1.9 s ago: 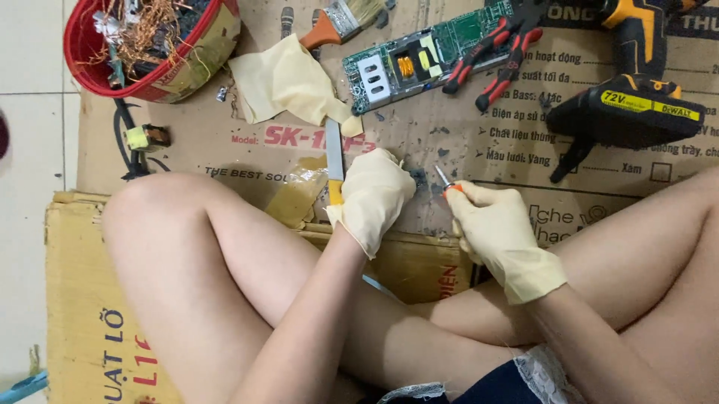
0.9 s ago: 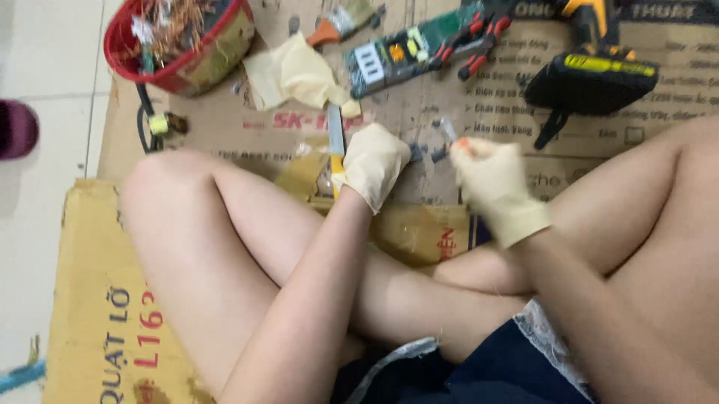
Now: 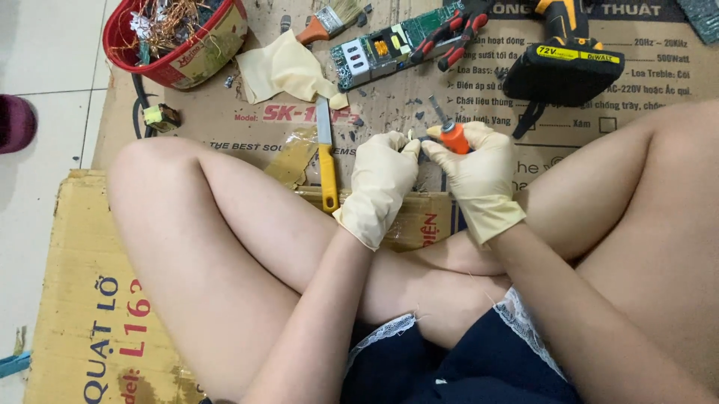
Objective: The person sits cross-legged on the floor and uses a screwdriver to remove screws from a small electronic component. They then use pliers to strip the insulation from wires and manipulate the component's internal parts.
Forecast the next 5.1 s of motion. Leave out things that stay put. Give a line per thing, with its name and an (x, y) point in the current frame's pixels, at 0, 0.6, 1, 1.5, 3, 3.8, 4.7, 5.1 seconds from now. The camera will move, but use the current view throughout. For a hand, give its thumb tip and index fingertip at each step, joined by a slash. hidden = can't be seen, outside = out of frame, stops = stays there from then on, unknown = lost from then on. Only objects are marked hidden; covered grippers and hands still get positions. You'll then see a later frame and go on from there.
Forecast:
orange and blue screwdriver: (453, 136) (483, 125) (495, 126) (460, 137) (445, 158) (444, 172) stops
small circuit board: (424, 146) (427, 135) (438, 134) (424, 125) (425, 141) (424, 154) stops
left hand: (417, 142)/(418, 147) (408, 132)/(415, 147) (416, 117)/(425, 146) (424, 137)/(425, 141) (415, 123)/(408, 125) (419, 140)/(409, 140) (428, 152)/(416, 150) (428, 156)/(416, 152)
right hand: (416, 147)/(434, 131) (441, 120)/(454, 127) (452, 126)/(463, 125) (459, 146)/(457, 144) (447, 166)/(446, 154) (449, 176)/(451, 176) (443, 190)/(443, 182) (442, 183)/(445, 184)

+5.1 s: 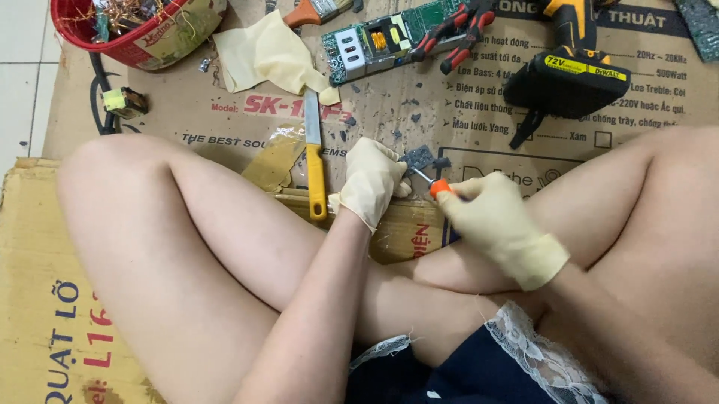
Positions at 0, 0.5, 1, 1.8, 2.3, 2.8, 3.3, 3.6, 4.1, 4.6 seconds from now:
orange and blue screwdriver: (440, 189) (443, 195) (435, 197) (441, 169) (394, 178) (425, 166) (414, 163) (406, 160) (412, 150) (428, 163)
small circuit board: (417, 158) (416, 155) (422, 157) (408, 151) (400, 155) (424, 156) (419, 159) (418, 143) (420, 140) (429, 155)
left hand: (420, 165)/(408, 159) (417, 173)/(404, 169) (420, 180)/(406, 171) (396, 161)/(402, 163) (403, 166)/(403, 161) (413, 163)/(419, 161) (423, 160)/(424, 159) (410, 151)/(415, 150) (411, 152)/(414, 149) (417, 166)/(418, 160)
right hand: (438, 198)/(439, 198) (441, 199)/(443, 192) (437, 210)/(446, 184) (447, 176)/(462, 155) (410, 181)/(426, 158) (435, 172)/(451, 154) (425, 166)/(444, 153) (423, 166)/(442, 152) (427, 156)/(448, 149) (441, 163)/(457, 163)

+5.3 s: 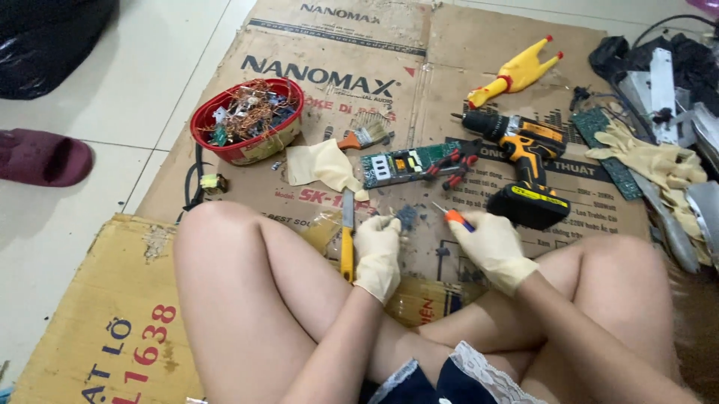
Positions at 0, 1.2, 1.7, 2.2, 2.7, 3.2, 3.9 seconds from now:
orange and blue screwdriver: (455, 218) (419, 224) stops
small circuit board: (406, 217) (441, 221) (437, 224) (438, 227) (452, 225) (447, 221) (391, 201)
left hand: (394, 221)/(397, 219) (412, 216)/(406, 208) (415, 196)/(414, 216) (424, 203)/(422, 203) (438, 220)/(442, 223) (436, 227)/(436, 221) (378, 204)/(383, 208)
right hand: (451, 226)/(456, 218) (450, 236)/(456, 212) (447, 243)/(454, 209) (453, 223)/(437, 236) (449, 221)/(440, 230) (450, 219)/(445, 230) (449, 150)/(443, 163)

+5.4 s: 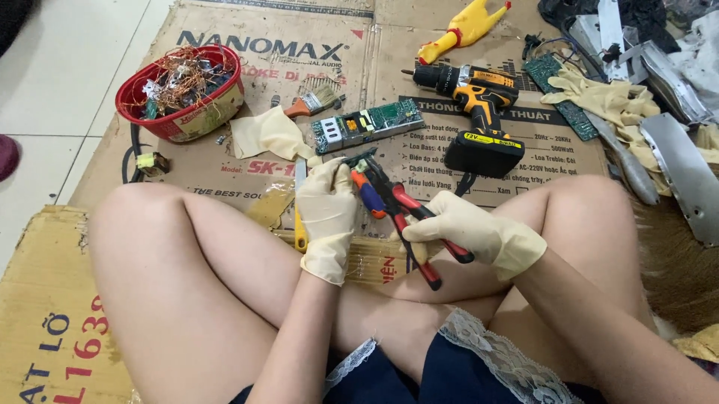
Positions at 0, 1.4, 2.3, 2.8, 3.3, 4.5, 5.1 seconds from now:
small circuit board: (359, 158) (338, 159) (345, 168) (390, 180) (419, 148) (425, 85) (367, 110)
red and black pliers: (410, 213) (382, 207) (434, 214) (445, 213) (462, 175) (445, 159) (424, 146)
long green circuit board with metal frame: (366, 125) (366, 125) (366, 125) (366, 125) (366, 125) (364, 97) (340, 101)
left hand: (347, 167)/(344, 160) (341, 165)/(352, 172) (346, 172)/(364, 170) (371, 173)/(387, 187) (394, 153)/(391, 154) (381, 105)/(393, 104) (348, 135)/(317, 117)
right hand: (394, 241)/(406, 258) (387, 261)/(392, 227) (424, 236)/(417, 213) (423, 233)/(428, 209) (444, 172)/(445, 171) (423, 186)/(427, 190) (407, 183)/(410, 192)

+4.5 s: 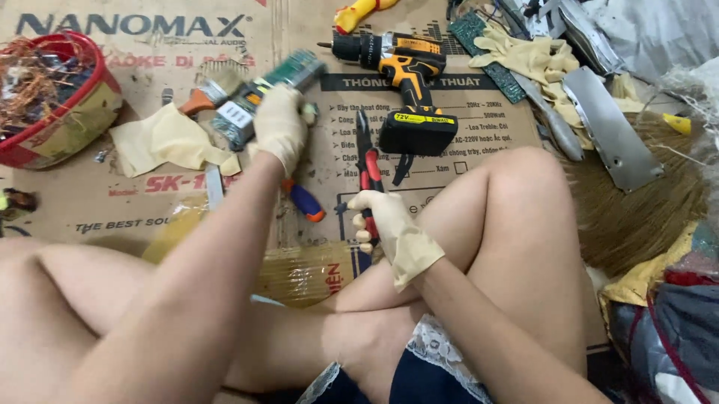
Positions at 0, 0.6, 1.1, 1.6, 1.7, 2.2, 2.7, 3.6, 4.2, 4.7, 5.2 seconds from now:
small circuit board: (308, 113) (210, 183) (210, 183) (272, 92) (279, 83) (302, 50) (312, 129) (293, 138) (293, 138) (222, 155) (311, 144)
red and black pliers: (370, 171) (348, 152) (334, 60) (384, 118) (375, 143) (376, 155) (343, 173) (343, 76) (366, 73) (371, 166) (371, 139)
long green circuit board with metal frame: (266, 97) (243, 98) stops
left hand: (291, 104)/(306, 101) (255, 148)/(211, 129) (235, 179)/(229, 184) (273, 81)/(290, 97) (291, 94)/(282, 80) (300, 80)/(297, 89) (302, 143)/(284, 140) (236, 206)/(240, 208) (190, 178)/(203, 177) (186, 145)/(183, 127) (298, 137)/(292, 133)
right hand: (351, 200)/(358, 201) (334, 196)/(339, 205) (336, 127)/(328, 125) (364, 181)/(363, 177) (362, 198)/(364, 195) (362, 202)/(368, 201) (353, 216)/(351, 213) (368, 98)/(339, 98) (369, 144)/(357, 137) (372, 223)/(370, 213) (373, 185)/(373, 189)

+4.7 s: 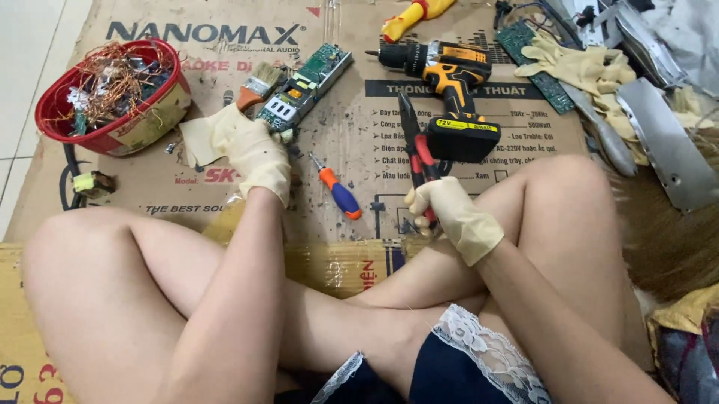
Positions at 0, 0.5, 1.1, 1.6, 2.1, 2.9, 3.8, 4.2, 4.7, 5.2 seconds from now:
small circuit board: (285, 136) (364, 131) (338, 145) (338, 145) (317, 136) hidden (366, 91) stops
red and black pliers: (418, 155) (420, 130) (417, 63) (414, 112) (437, 146) (383, 130) (411, 131) (442, 139) (425, 125) (392, 172)
left hand: (254, 126)/(253, 111) (349, 128)/(344, 124) (293, 160)/(282, 157) (305, 163)/(293, 158) (316, 135)/(307, 125) (319, 158)/(319, 155) (320, 149)/(316, 148) (357, 96)/(349, 87) (298, 131)/(302, 131) (268, 187)/(275, 182)
right hand: (414, 207)/(412, 198) (418, 173)/(417, 177) (406, 82)/(403, 85) (414, 124)/(414, 150) (421, 156)/(421, 179) (395, 166)/(398, 168) (406, 171)/(402, 182) (427, 193)/(424, 191) (423, 175)/(419, 181) (397, 184)/(395, 205)

